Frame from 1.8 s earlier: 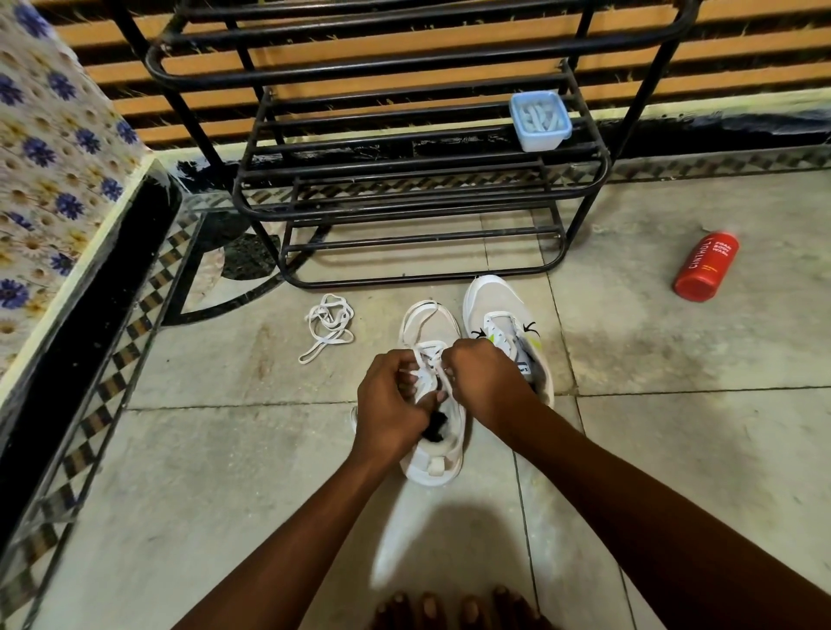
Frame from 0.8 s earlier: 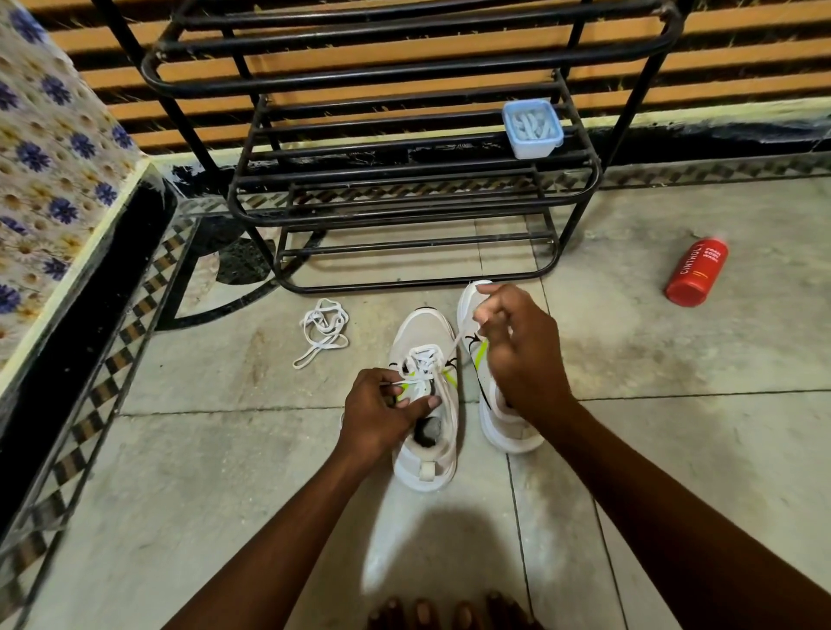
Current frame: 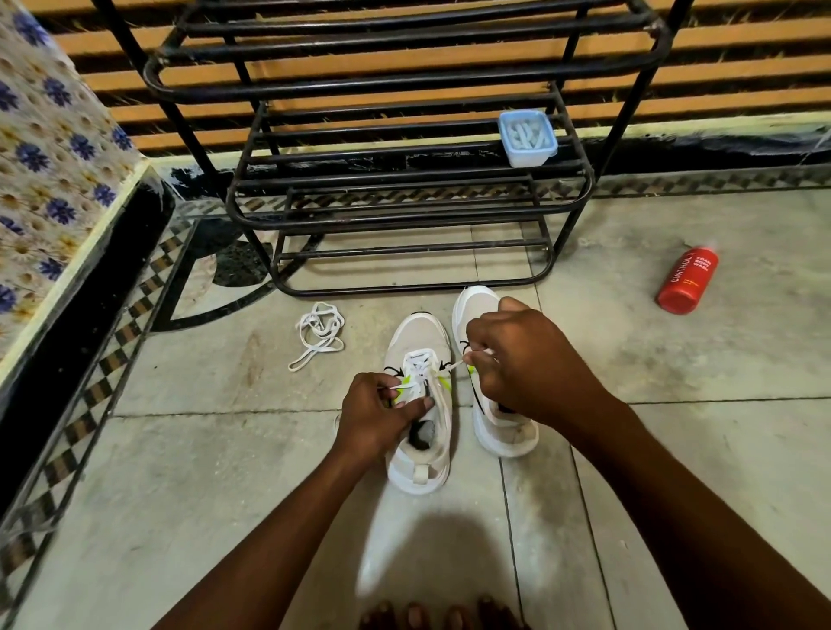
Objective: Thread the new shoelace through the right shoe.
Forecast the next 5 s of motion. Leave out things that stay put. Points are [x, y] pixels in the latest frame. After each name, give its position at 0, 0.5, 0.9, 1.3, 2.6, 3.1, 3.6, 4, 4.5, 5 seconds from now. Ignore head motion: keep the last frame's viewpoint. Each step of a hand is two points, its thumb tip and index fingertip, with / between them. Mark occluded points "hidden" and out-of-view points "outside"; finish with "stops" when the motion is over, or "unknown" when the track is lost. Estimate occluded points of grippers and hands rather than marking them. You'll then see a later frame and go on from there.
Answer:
white shoelace: [454, 365] [466, 337] [451, 302] [457, 313] [420, 364] [405, 369] [409, 371] [409, 367] [405, 369] [420, 375]
left hand: [430, 403]/[397, 386] [462, 365]/[457, 319] [414, 307]/[418, 306] [412, 298]/[417, 298] [395, 399]/[396, 392] [398, 400]/[401, 390] [403, 401]/[404, 387] [408, 403]/[410, 377] [414, 399]/[405, 384] [402, 384]/[406, 387]
right hand: [474, 355]/[486, 361] [477, 312]/[485, 314] [514, 316]/[510, 327] [527, 364]/[536, 375] [415, 374]/[430, 377] [416, 393]/[407, 379] [416, 383]/[426, 379] [409, 383]/[418, 382] [421, 385]/[410, 376] [423, 400]/[429, 380]

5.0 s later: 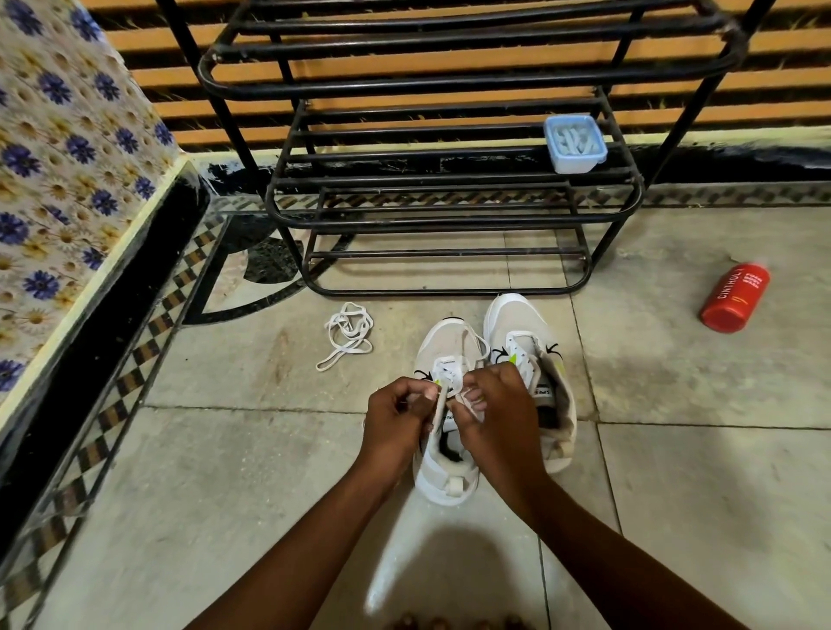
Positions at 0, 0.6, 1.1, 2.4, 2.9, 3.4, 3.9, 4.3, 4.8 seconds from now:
white shoelace: [453, 383] [415, 368] [419, 385] [430, 384] [434, 390] [420, 392] [394, 343] [407, 367] [444, 376]
left hand: [434, 391]/[438, 395] [369, 314]/[373, 323] [394, 347]/[402, 359] [425, 369]/[409, 384] [416, 398]/[419, 402] [408, 337]/[401, 339] [331, 365]/[337, 361] [349, 395]/[355, 398] [433, 393]/[427, 389]
right hand: [455, 409]/[463, 388] [464, 408]/[462, 413] [469, 412]/[463, 416] [472, 427]/[467, 418] [471, 423]/[467, 414] [434, 398]/[439, 359] [457, 327]/[461, 333] [458, 343]/[468, 326] [458, 420]/[465, 390]

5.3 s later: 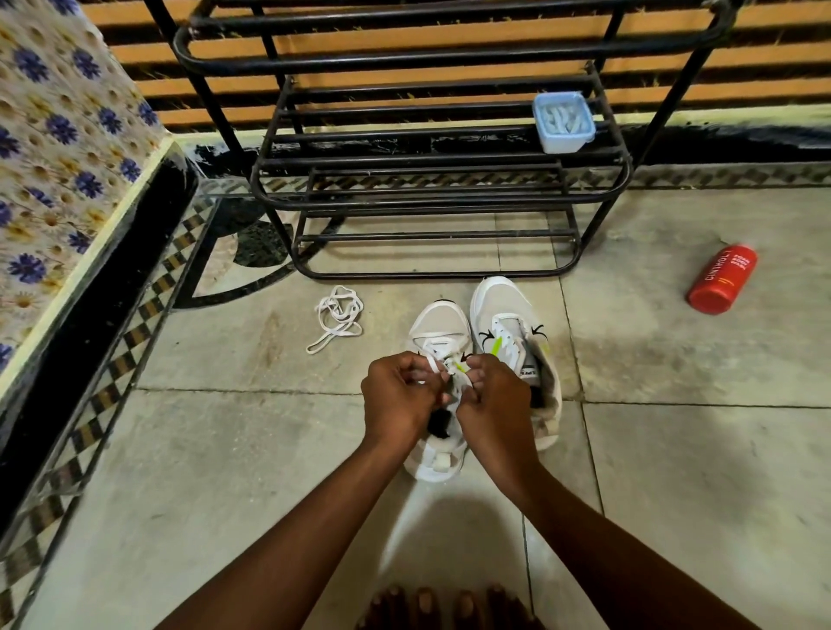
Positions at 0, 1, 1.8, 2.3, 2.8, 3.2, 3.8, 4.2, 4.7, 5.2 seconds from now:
left hand: [442, 379]/[438, 377] [436, 381]/[442, 392] [440, 385]/[446, 392] [431, 380]/[433, 384] [440, 379]/[447, 383] [430, 384]/[439, 387] [429, 386]/[438, 389] [435, 386]/[443, 386] [441, 380]/[434, 393] [438, 386]/[441, 382]
right hand: [470, 394]/[464, 363] [474, 391]/[471, 360] [465, 394]/[461, 368] [460, 395]/[464, 359] [472, 396]/[462, 367] [468, 397]/[466, 371] [445, 389]/[464, 362] [445, 396]/[464, 363] stops

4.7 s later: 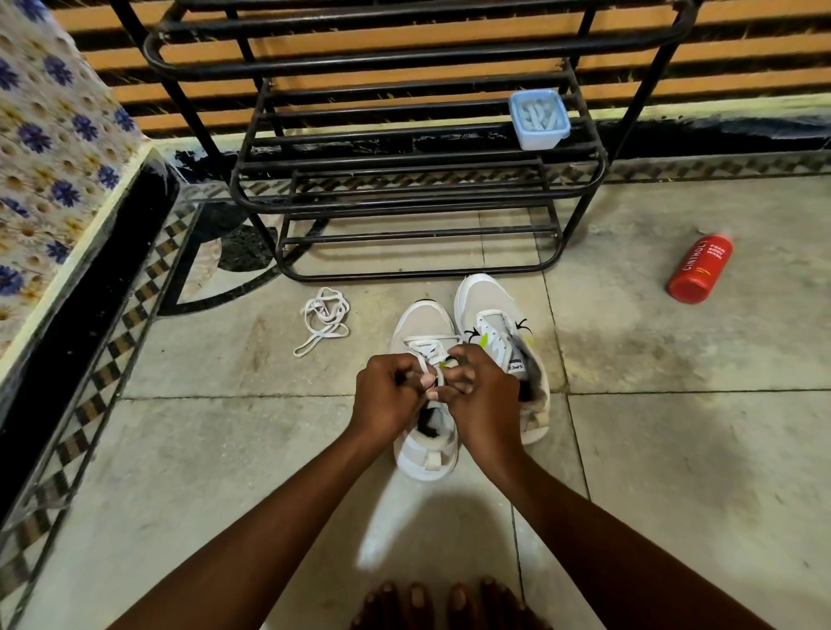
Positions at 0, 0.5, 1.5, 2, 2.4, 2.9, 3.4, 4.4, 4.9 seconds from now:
white shoelace: [430, 360] [432, 362] [438, 352] [436, 363] [446, 373] [439, 373] [430, 365] [404, 327] [395, 315]
left hand: [428, 378]/[421, 390] [425, 383]/[427, 380] [438, 395]/[416, 378] [434, 394]/[413, 380] [436, 392]/[414, 378] [431, 388]/[415, 395] [412, 364]/[413, 365] [388, 259]/[388, 248] [404, 253]/[367, 190]
right hand: [433, 396]/[446, 356] [434, 396]/[452, 351] [477, 352]/[473, 347] [464, 368]/[465, 371] [479, 344]/[486, 350] [460, 379]/[481, 385] [449, 369]/[467, 380] [471, 243]/[467, 275] [484, 222]/[514, 156]

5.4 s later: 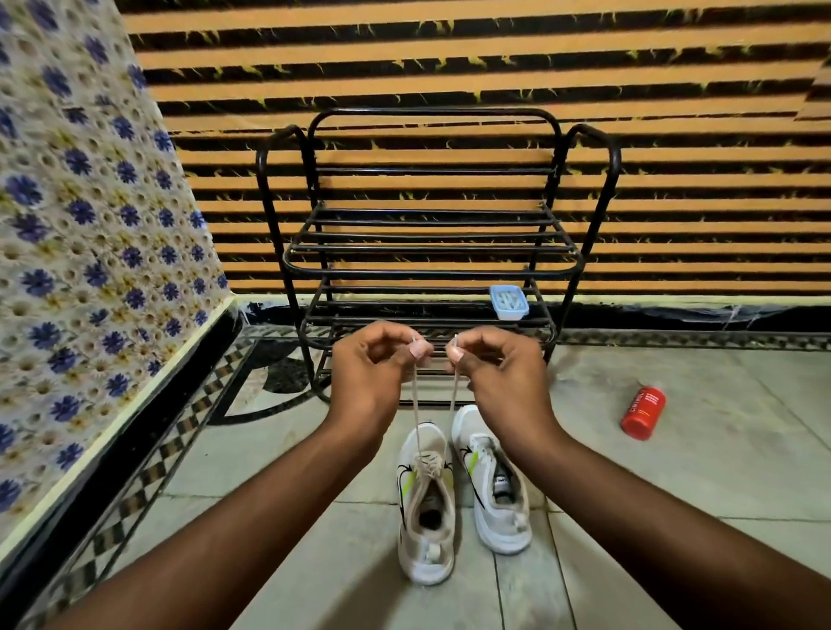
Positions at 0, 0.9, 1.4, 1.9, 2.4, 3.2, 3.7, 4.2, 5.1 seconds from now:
white shoelace: [417, 403] [430, 401] [432, 405] [422, 395] [435, 467] [444, 474] [419, 470] [393, 466] [438, 454]
left hand: [418, 348]/[418, 345] [432, 353]/[403, 337] [434, 359]/[407, 340] [426, 358]/[405, 351] [402, 453]/[411, 451] [436, 455]/[438, 463] [397, 456]/[405, 457] [383, 458]/[378, 464] [427, 426]/[424, 440]
right hand: [453, 350]/[449, 350] [446, 351]/[470, 330] [451, 354]/[475, 333] [459, 356]/[472, 344] [465, 426]/[461, 421] [454, 459]/[455, 452] [441, 474]/[442, 486] [393, 495]/[412, 490] [463, 430]/[454, 425]

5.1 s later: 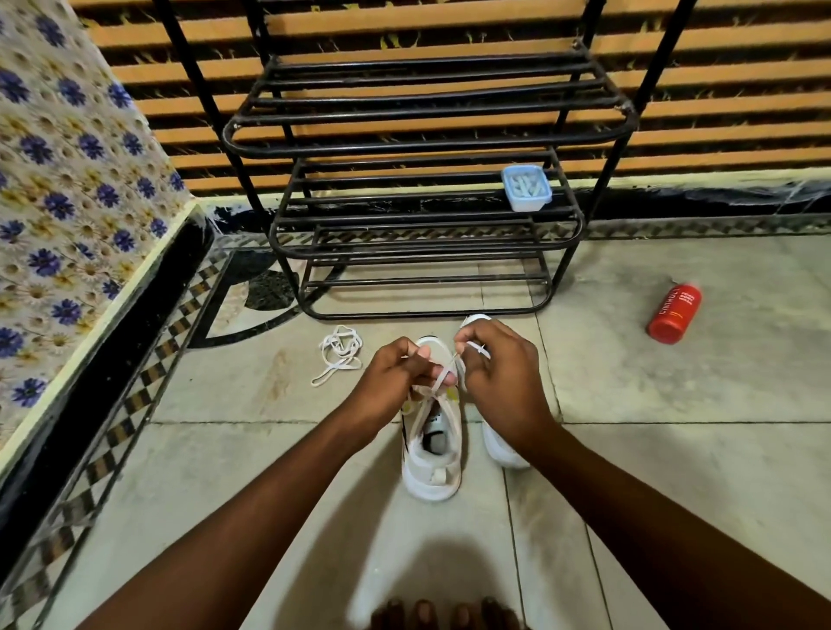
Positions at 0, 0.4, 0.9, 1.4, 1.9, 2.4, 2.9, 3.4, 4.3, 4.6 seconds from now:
white shoelace: [441, 378] [432, 368] [428, 375] [428, 373] [434, 375] [429, 399] [425, 400] [425, 400] [422, 374] [422, 374]
left hand: [427, 347]/[424, 363] [433, 381]/[426, 392] [408, 368]/[413, 358] [421, 349]/[421, 361] [422, 368]/[411, 365] [375, 398]/[373, 395] [355, 404]/[359, 406] [356, 406]/[360, 408] [405, 353]/[413, 371] [408, 360]/[412, 359]
right hand: [471, 349]/[460, 345] [438, 366]/[432, 365] [442, 365]/[452, 362] [442, 364]/[447, 366] [459, 373]/[470, 377] [510, 395]/[515, 391] [514, 395]/[521, 391] [513, 393]/[530, 393] [441, 366]/[439, 378] [446, 360]/[438, 369]

